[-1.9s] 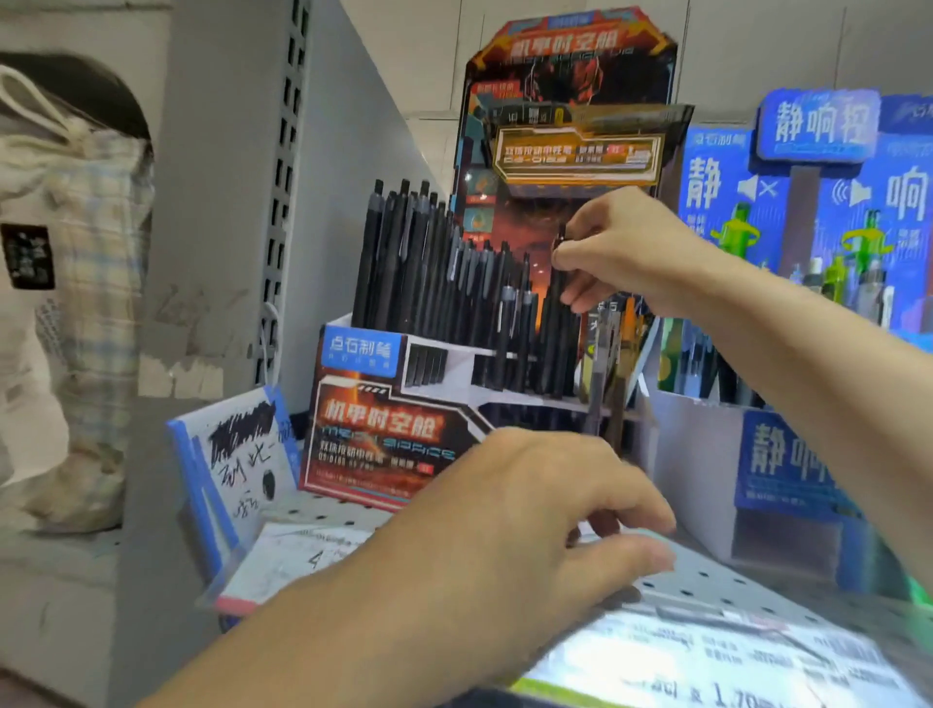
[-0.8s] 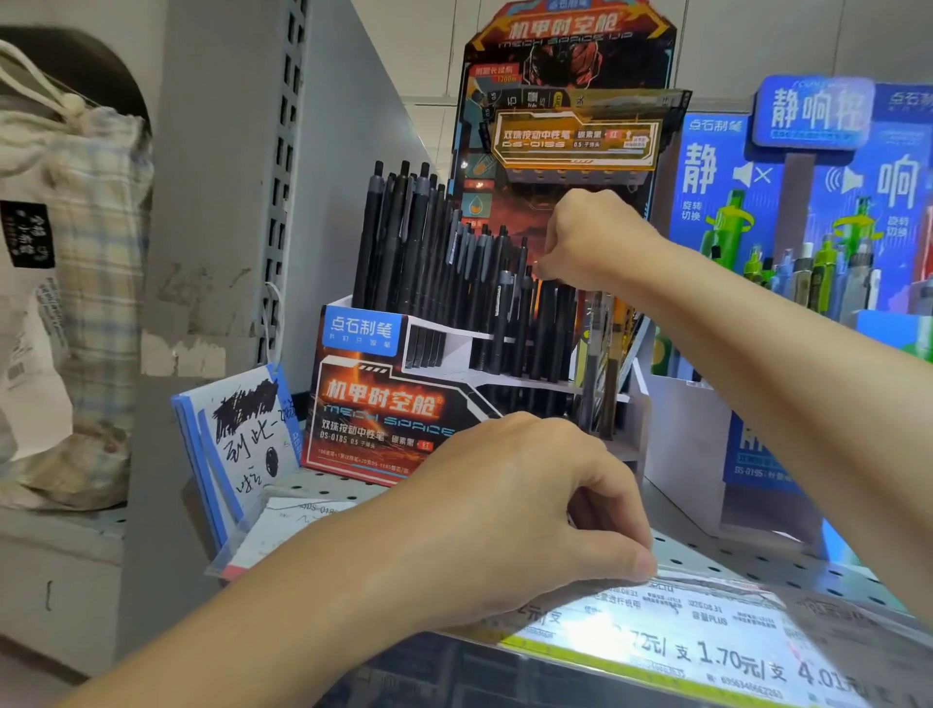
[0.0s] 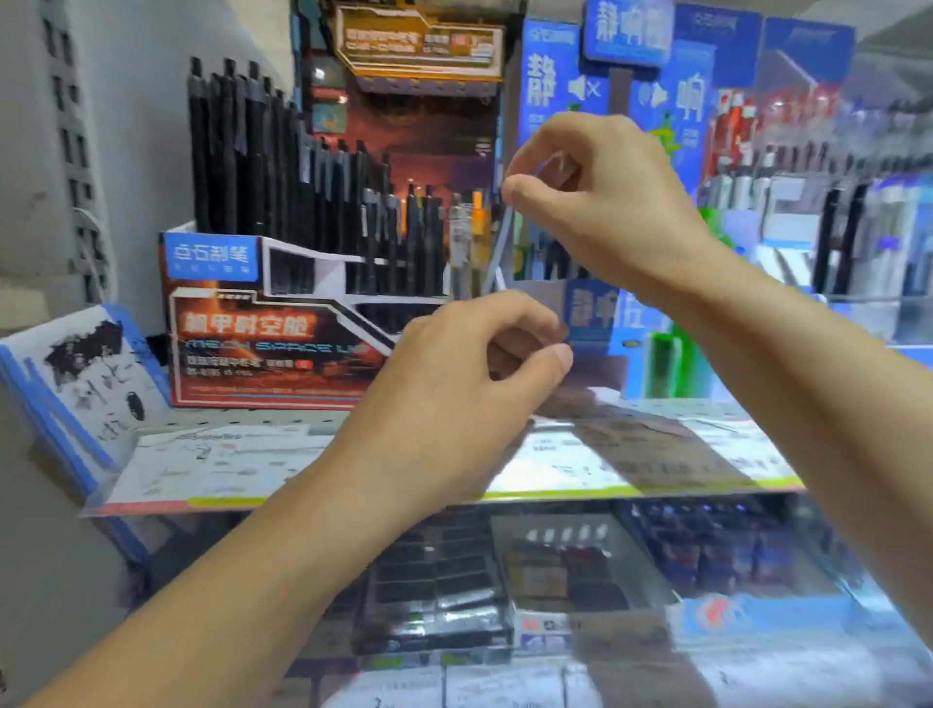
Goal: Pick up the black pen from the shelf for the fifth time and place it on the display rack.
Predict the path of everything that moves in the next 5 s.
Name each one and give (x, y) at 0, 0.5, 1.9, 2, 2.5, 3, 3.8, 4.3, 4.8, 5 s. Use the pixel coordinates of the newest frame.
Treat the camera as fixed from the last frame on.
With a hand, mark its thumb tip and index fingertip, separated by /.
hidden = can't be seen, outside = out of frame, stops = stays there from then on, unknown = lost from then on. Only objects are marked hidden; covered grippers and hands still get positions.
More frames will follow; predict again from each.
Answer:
left hand: (568, 344)/(570, 342) outside outside outside outside outside outside outside outside outside
right hand: (511, 177)/(510, 183) outside outside outside outside outside outside outside outside outside

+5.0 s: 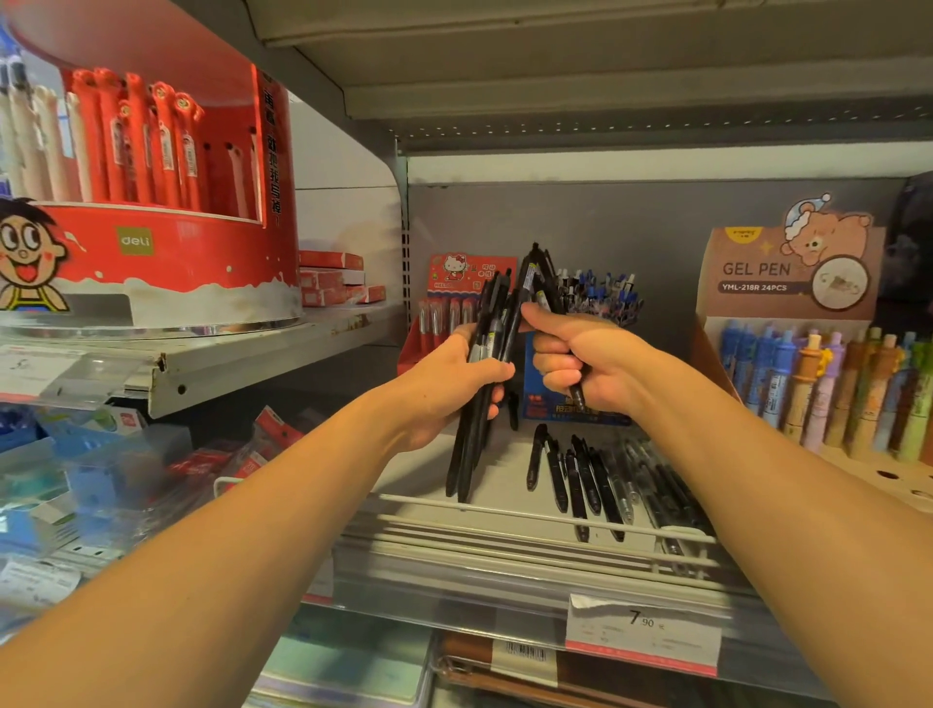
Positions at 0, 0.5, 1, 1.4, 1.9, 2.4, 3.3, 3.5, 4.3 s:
bunch of black pens: (483, 382) (469, 396) (447, 382) (453, 385) (445, 400) (454, 384) (443, 393) (416, 321) (434, 334)
black pen: hidden hidden hidden (544, 402) (530, 323) (519, 310) (523, 274) (506, 333) (488, 420)
left hand: (515, 370)/(508, 334) (507, 386)/(498, 357) (474, 363)/(456, 328) (487, 367)/(460, 320) (490, 386)/(488, 370) (501, 381)/(486, 344) (472, 376)/(469, 377) (434, 300)/(432, 301) (455, 321)/(453, 327)
right hand: (520, 309)/(523, 330) (508, 340)/(518, 351) (540, 436)/(572, 442) (540, 412)/(575, 434) (510, 340)/(511, 370) (481, 332)/(471, 383) (499, 305)/(483, 298) (474, 357)/(468, 380) (463, 414)/(476, 427)

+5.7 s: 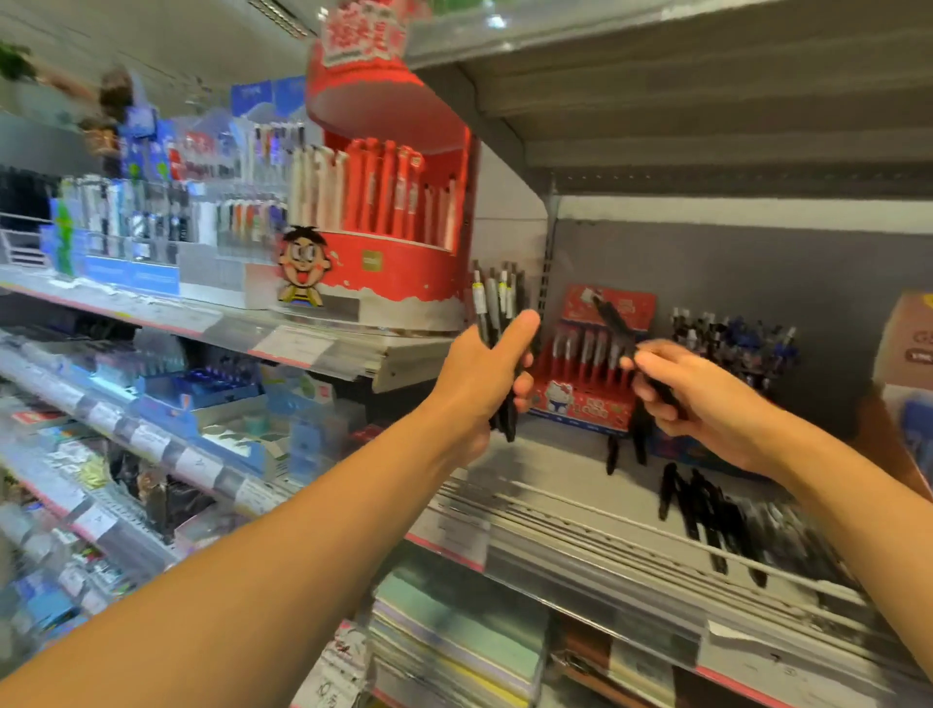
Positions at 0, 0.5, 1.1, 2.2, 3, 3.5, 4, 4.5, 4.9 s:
bunch of black pens: (499, 343) (111, 257) outside outside outside outside outside outside (7, 201)
black pen: (636, 350) (224, 245) outside (30, 180) (79, 206) (85, 218) (79, 221) hidden hidden
black pen: hidden hidden hidden hidden hidden hidden hidden outside (52, 174)
left hand: (528, 314)/(518, 337) (141, 221)/(131, 255) outside outside outside outside/(0, 225) outside/(1, 221) outside/(16, 192) (4, 183)/(24, 199)
right hand: (629, 353)/(617, 370) (222, 251)/(217, 250) outside (32, 174)/(29, 179) (75, 190)/(78, 192) (82, 203)/(89, 212) (77, 210)/(87, 219) outside (47, 158)/(50, 166)

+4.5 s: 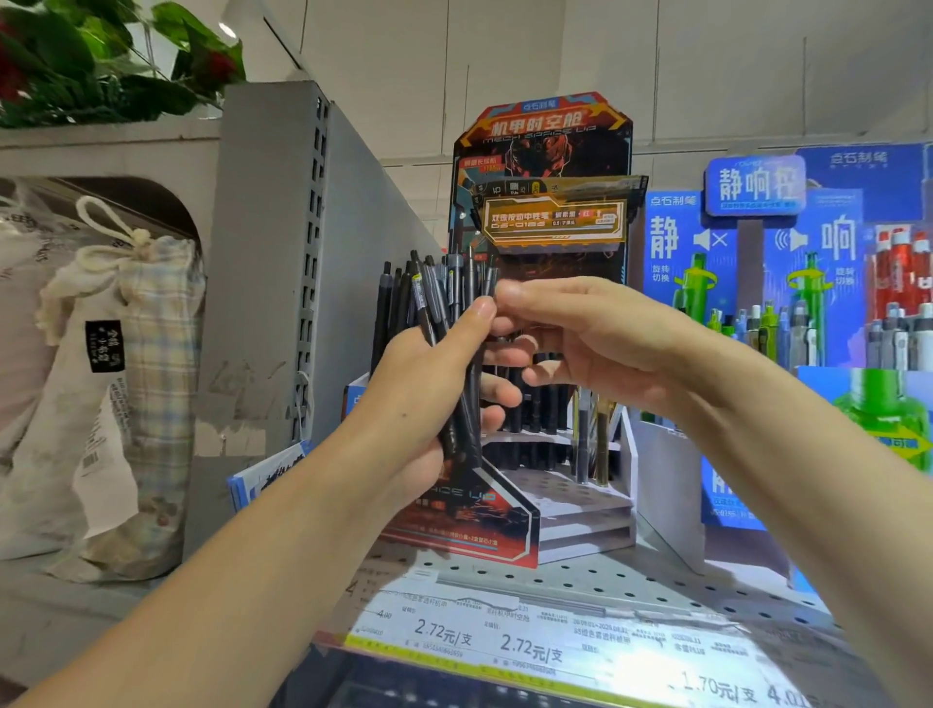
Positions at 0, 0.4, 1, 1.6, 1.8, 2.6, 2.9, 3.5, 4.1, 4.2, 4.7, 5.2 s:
bunch of black pens: (455, 353) (442, 361) (449, 367) (440, 396) (444, 396) (448, 331) (427, 361) (416, 364) (409, 352) (407, 352) (398, 339) (400, 344)
black pen: (481, 336) (559, 287) (539, 372) (535, 391) (534, 393) hidden hidden hidden hidden hidden hidden hidden
black pen: hidden hidden hidden hidden hidden (482, 317) (565, 314) (550, 358) (512, 357) (505, 356) (474, 348) (485, 360)
left hand: (491, 299)/(514, 336) (479, 314)/(491, 353) (480, 344)/(497, 370) (475, 364)/(490, 391) (483, 366)/(502, 399) (479, 301)/(498, 314) (446, 332)/(453, 341) (444, 332)/(452, 339) (441, 321)/(450, 305) (441, 319)/(449, 303) (432, 307)/(439, 295) (433, 311)/(440, 299)
right hand: (492, 293)/(480, 318) (573, 250)/(567, 268) (538, 328)/(553, 342) (548, 361)/(547, 332) (549, 355)/(540, 328) (494, 272)/(491, 292) (571, 282)/(571, 285) (548, 312)/(556, 299) (513, 313)/(520, 293) (507, 314)/(515, 292) (478, 311)/(484, 293) (490, 319)/(498, 300)

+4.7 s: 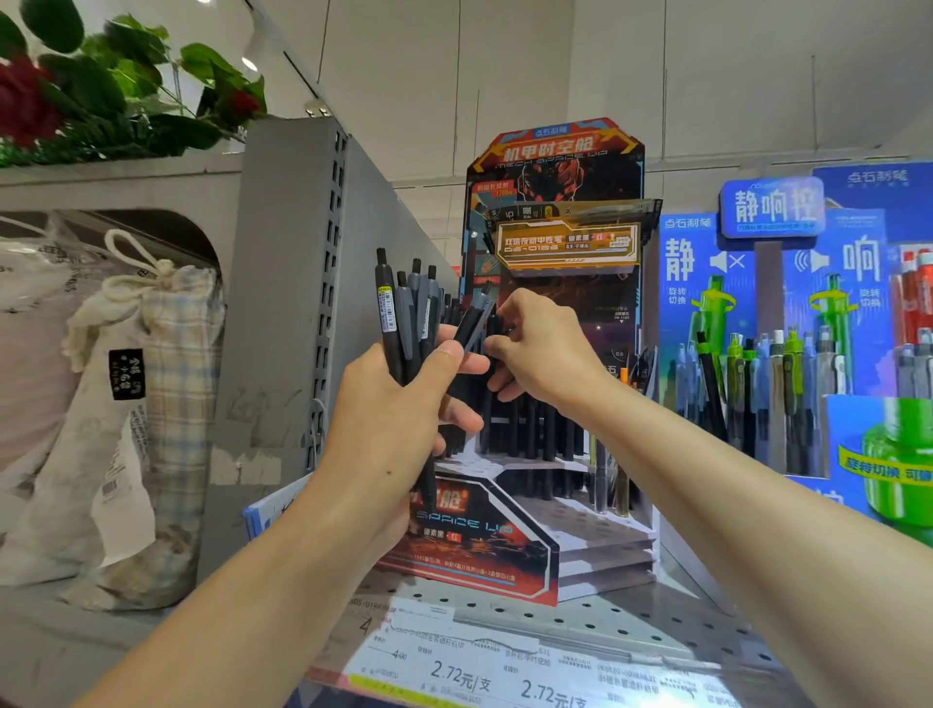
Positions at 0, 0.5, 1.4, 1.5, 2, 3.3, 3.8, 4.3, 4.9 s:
bunch of black pens: (414, 368) (416, 372) (421, 356) (416, 363) (399, 380) (438, 388) (449, 402) (454, 391) (442, 396)
black pen: hidden hidden (466, 332) (485, 332) (534, 375) hidden hidden hidden hidden
black pen: hidden hidden hidden hidden hidden (480, 358) (549, 373) (548, 380) (550, 386)
left hand: (448, 336)/(455, 324) (449, 339)/(455, 327) (457, 315)/(467, 312) (454, 321)/(466, 323) (435, 335)/(460, 362) (475, 347)/(499, 367) (478, 339)/(490, 368) (489, 329)/(528, 336) (484, 350)/(513, 387)
right hand: (493, 336)/(498, 318) (505, 343)/(513, 325) (476, 297)/(470, 327) (509, 279)/(498, 299) (534, 330)/(540, 337) (484, 314)/(486, 338) (563, 308)/(558, 316) (553, 323)/(553, 327) (553, 326)/(554, 328)

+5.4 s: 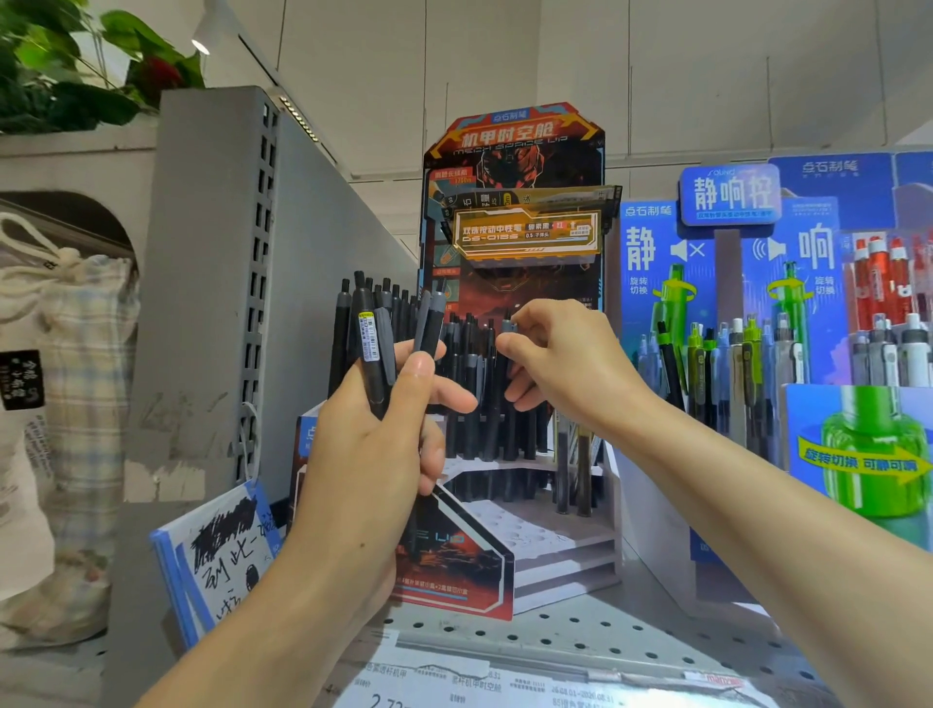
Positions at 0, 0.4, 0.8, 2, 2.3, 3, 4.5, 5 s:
bunch of black pens: (391, 394) (387, 401) (390, 394) (298, 382) (299, 382) (306, 386) (357, 384) (369, 384)
black pen: hidden hidden (434, 348) (437, 380) (443, 383) (440, 388) hidden hidden
black pen: hidden hidden hidden hidden hidden (347, 348) (460, 390) (460, 397)
left hand: (416, 348)/(431, 350) (406, 367)/(425, 363) (415, 354)/(430, 344) (318, 339)/(348, 360) (324, 349)/(345, 387) (332, 351)/(353, 353) (346, 368)/(380, 393) (361, 371)/(392, 390)
right hand: (502, 337)/(507, 331) (491, 363)/(506, 344) (467, 285)/(465, 327) (441, 317)/(440, 332) (444, 316)/(440, 330) (422, 332)/(443, 332) (460, 330)/(464, 317) (457, 331)/(457, 332)

